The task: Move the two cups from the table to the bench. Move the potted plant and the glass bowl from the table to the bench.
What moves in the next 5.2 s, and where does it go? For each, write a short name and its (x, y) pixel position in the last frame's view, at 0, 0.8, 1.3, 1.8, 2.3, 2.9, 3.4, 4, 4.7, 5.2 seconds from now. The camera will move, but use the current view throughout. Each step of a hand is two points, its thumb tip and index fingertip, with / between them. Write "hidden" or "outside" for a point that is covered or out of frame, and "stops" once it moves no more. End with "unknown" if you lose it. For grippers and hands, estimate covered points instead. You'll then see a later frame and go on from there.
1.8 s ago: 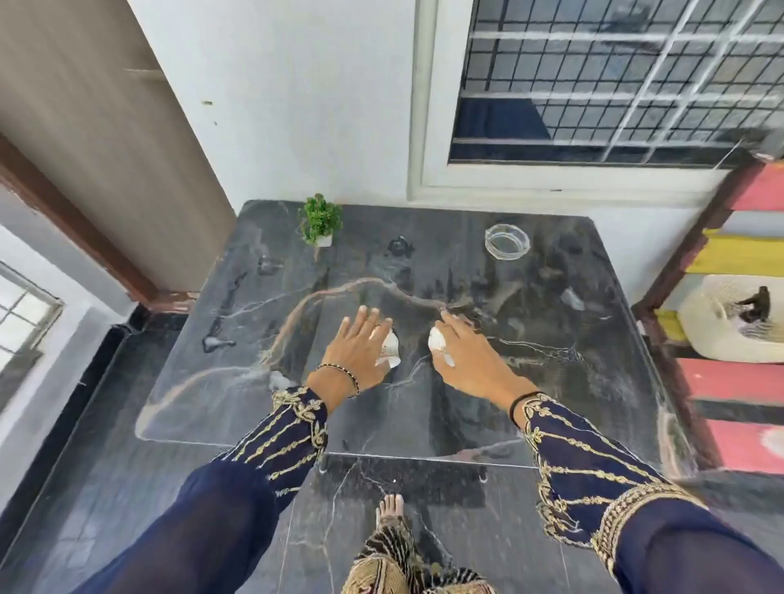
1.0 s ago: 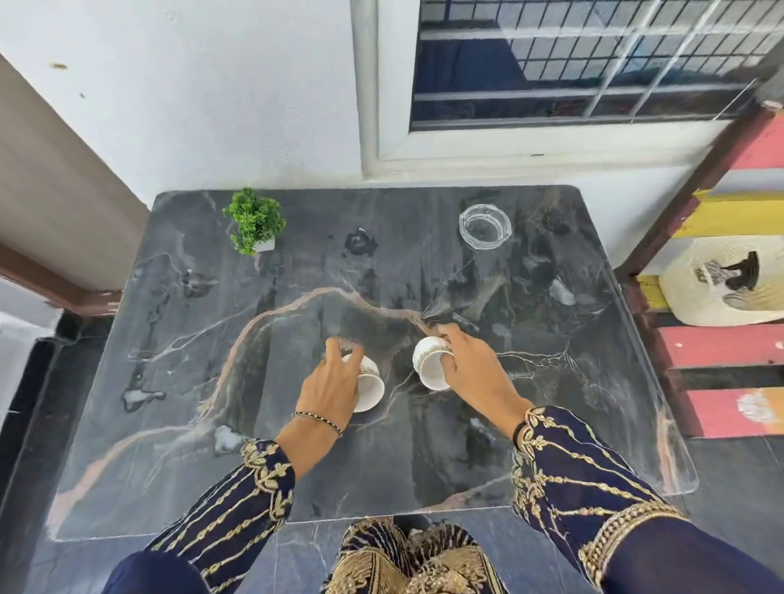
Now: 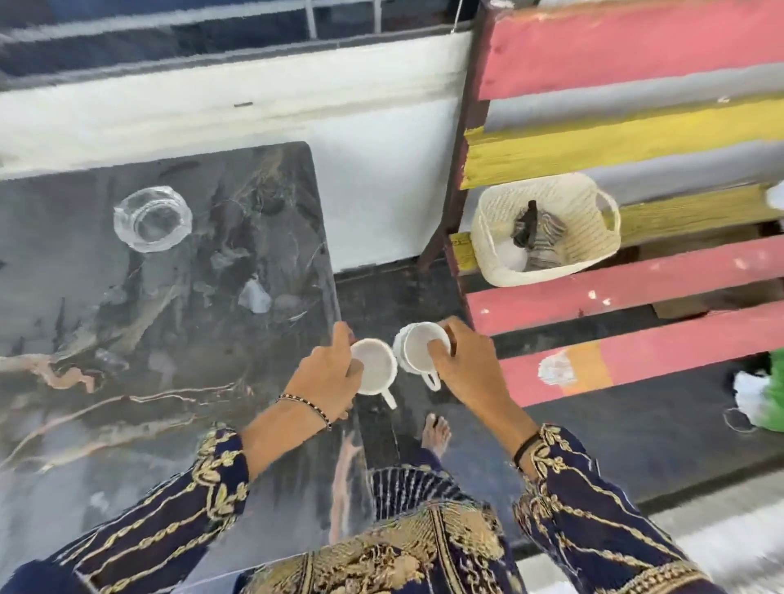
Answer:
white cup: (372, 367) (512, 383) stops
white cup: (421, 349) (550, 376) (555, 369) hidden hidden hidden hidden hidden hidden (555, 374)
small potted plant: outside outside outside outside outside outside outside outside (292, 258) (537, 307)
clear glass bowl: (153, 219) (153, 219) (153, 219) (153, 219) (153, 219) (153, 219) (153, 219) (158, 229) (387, 288) (564, 335)
left hand: (349, 359)/(352, 342) (503, 374)/(494, 353) (509, 370)/(493, 353) (420, 301)/(404, 293) (88, 300)/(89, 290) outside outside outside (289, 274)/(285, 243) (517, 320)/(526, 295)
right hand: (435, 342)/(435, 335) (562, 376)/(563, 371) (566, 363)/(571, 351) (437, 293)/(437, 285) (124, 298)/(120, 291) outside (74, 231)/(81, 234) (169, 238)/(174, 255) (409, 286)/(415, 292) (590, 346)/(593, 350)

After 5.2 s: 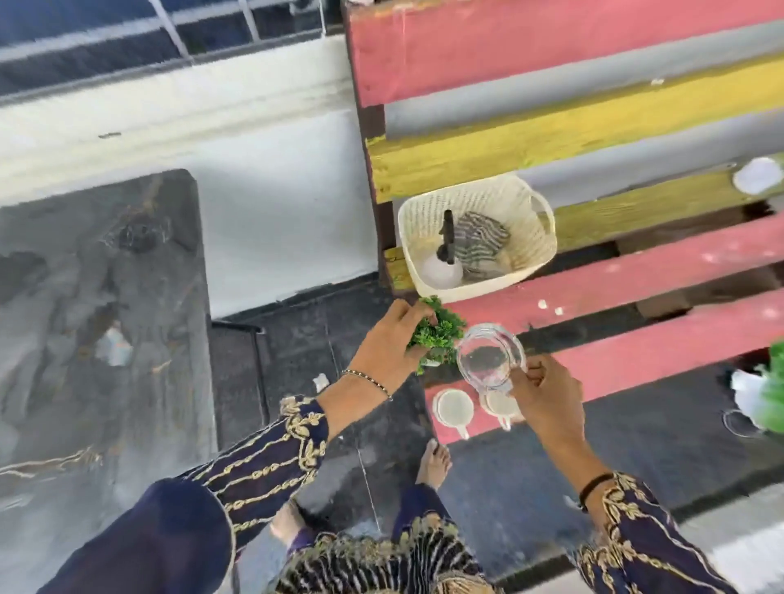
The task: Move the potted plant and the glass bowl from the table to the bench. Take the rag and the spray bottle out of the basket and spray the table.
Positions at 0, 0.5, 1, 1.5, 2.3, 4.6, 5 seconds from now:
small potted plant: (437, 333) (505, 329) (523, 325) (543, 295) stops
clear glass bowl: (490, 358) (549, 377) (540, 381) (538, 383) (538, 383) hidden hidden
striped grey rag: (481, 244) (481, 244) (481, 244) (481, 244) (481, 244) (464, 91) outside
white spray bottle with black trigger: (442, 262) (442, 262) (442, 262) (442, 262) (442, 262) (371, 221) (43, 409)
left hand: (421, 349)/(429, 320) (483, 342)/(500, 321) (502, 334)/(520, 318) (527, 308)/(543, 288) (484, 256)/(491, 244) (439, 60)/(435, 58) outside
right hand: (515, 370)/(519, 374) (575, 392)/(576, 394) (563, 382)/(574, 381) (552, 314)/(557, 300) (492, 254)/(492, 244) (364, 213)/(363, 205) outside

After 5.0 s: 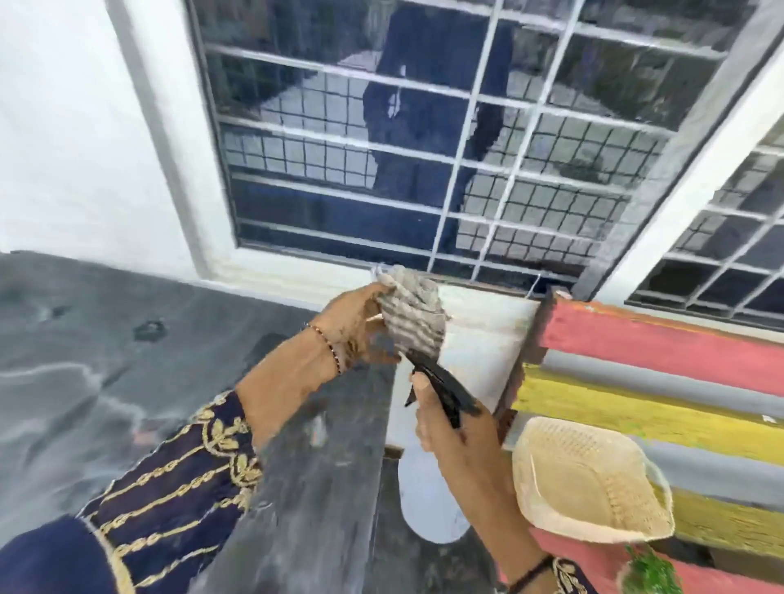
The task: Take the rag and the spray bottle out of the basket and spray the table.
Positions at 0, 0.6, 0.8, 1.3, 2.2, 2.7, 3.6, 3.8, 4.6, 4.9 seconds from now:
striped grey rag: (412, 314) outside outside outside outside outside outside outside outside outside
white spray bottle with black trigger: (432, 472) (181, 474) (142, 428) (102, 331) (0, 381) outside (25, 467) (67, 423) (208, 343) (209, 376)
left hand: (395, 289)/(402, 306) outside outside outside outside outside outside outside outside outside
right hand: (417, 382)/(425, 416) (58, 366)/(62, 420) (6, 329)/(25, 377) outside/(13, 286) outside outside outside outside (124, 252)/(158, 290) (117, 286)/(143, 324)

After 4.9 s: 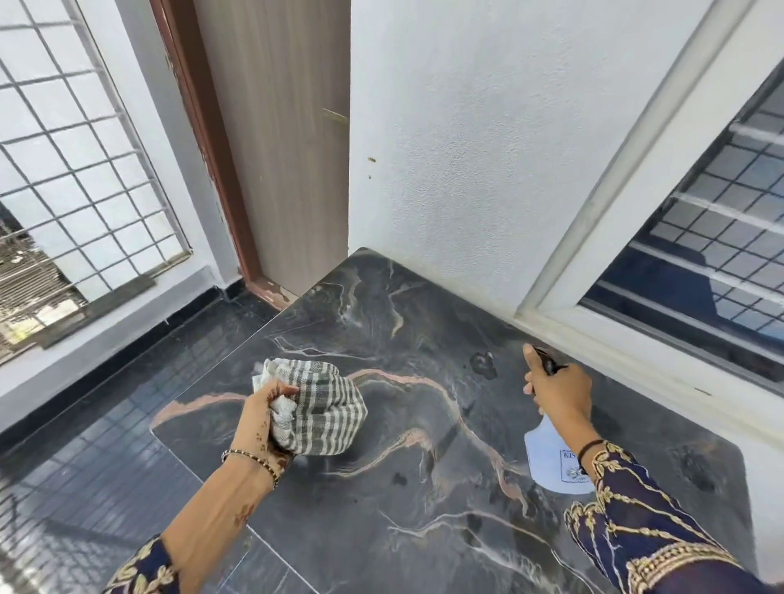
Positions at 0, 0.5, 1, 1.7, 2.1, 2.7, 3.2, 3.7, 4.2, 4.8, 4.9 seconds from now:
striped grey rag: (314, 408) (224, 492) (175, 550) (318, 526) (404, 477) (509, 434) (530, 467) (453, 581) outside outside outside
white spray bottle with black trigger: (557, 443) outside outside outside outside (738, 515) outside outside outside outside outside
left hand: (303, 388)/(307, 382) (205, 472)/(209, 470) (149, 539)/(163, 523) (305, 508)/(325, 494) (392, 457)/(398, 441) (501, 417)/(503, 412) (523, 449)/(519, 442) (437, 548)/(445, 553) outside outside/(388, 592) outside
right hand: (527, 347)/(530, 384) (473, 436)/(493, 476) (382, 554)/outside (516, 584)/outside (582, 475)/(589, 518) (684, 405)/(679, 439) outside outside outside outside outside

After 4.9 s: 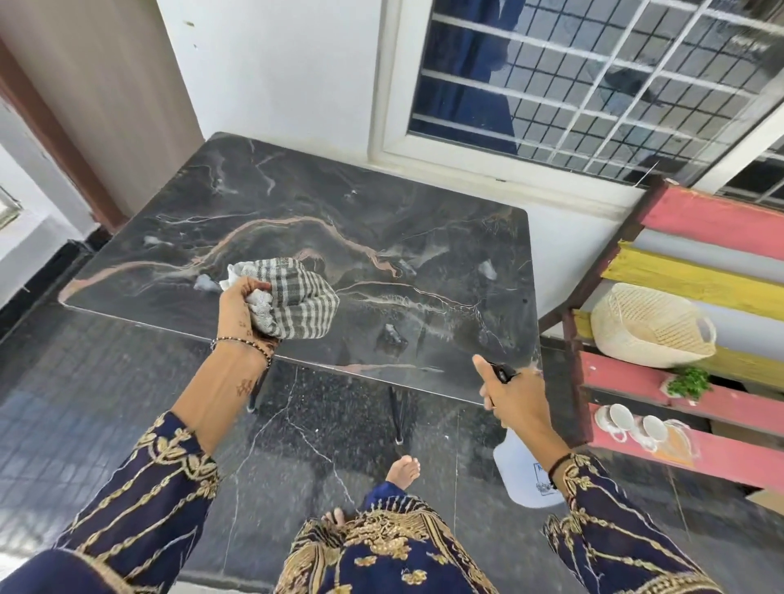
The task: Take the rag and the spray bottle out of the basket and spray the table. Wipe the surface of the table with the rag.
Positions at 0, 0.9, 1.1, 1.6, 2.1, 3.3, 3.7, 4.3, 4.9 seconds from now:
striped grey rag: (288, 299) (407, 298) (491, 298) (642, 296) (617, 295) (562, 279) (397, 283) (263, 187) (196, 198)
white spray bottle with black trigger: (527, 459) (550, 386) (602, 369) (703, 312) (654, 307) (707, 277) hidden hidden hidden
left hand: (272, 290)/(274, 287) (395, 285)/(400, 285) (485, 284)/(494, 284) (629, 274)/(636, 284) (608, 282)/(615, 283) (553, 251)/(563, 258) (375, 267)/(372, 270) (187, 228)/(190, 223) (160, 198)/(165, 206)
right hand: (476, 357)/(486, 398) (519, 312)/(525, 323) (585, 308)/(585, 311) (703, 283)/(694, 287) (660, 298)/(658, 311) (567, 247)/(555, 265) (395, 259)/(407, 271) (242, 148)/(261, 169) (170, 195)/(168, 192)

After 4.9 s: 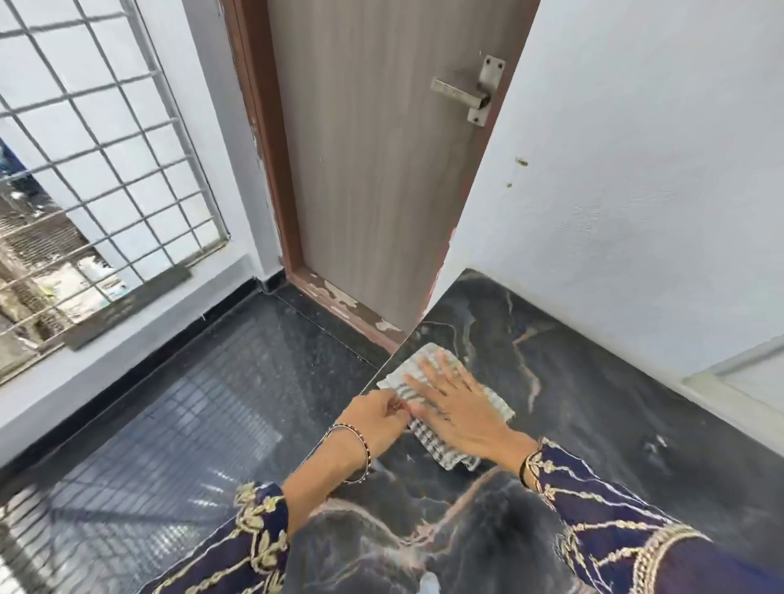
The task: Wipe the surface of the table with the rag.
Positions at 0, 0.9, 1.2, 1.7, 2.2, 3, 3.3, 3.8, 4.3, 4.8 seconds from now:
striped grey rag: (443, 408) (480, 305) (510, 321) (450, 368) (325, 525) (395, 583) (460, 462) (513, 336) (570, 353) (565, 402)
left hand: (405, 410)/(404, 417) (442, 371)/(438, 346) (439, 365)/(441, 343) (418, 378)/(409, 374) (285, 450)/(282, 456) (353, 482)/(352, 481) (412, 440)/(398, 449) (468, 457)/(449, 373) (451, 445)/(438, 380) (461, 466)/(438, 378)
right hand: (416, 403)/(405, 372) (453, 304)/(454, 272) (484, 319)/(483, 288) (419, 365)/(418, 334) (276, 534)/(279, 488) outside/(347, 545) (430, 470)/(418, 431) (491, 335)/(486, 308) (547, 351)/(540, 321) (532, 406)/(527, 372)

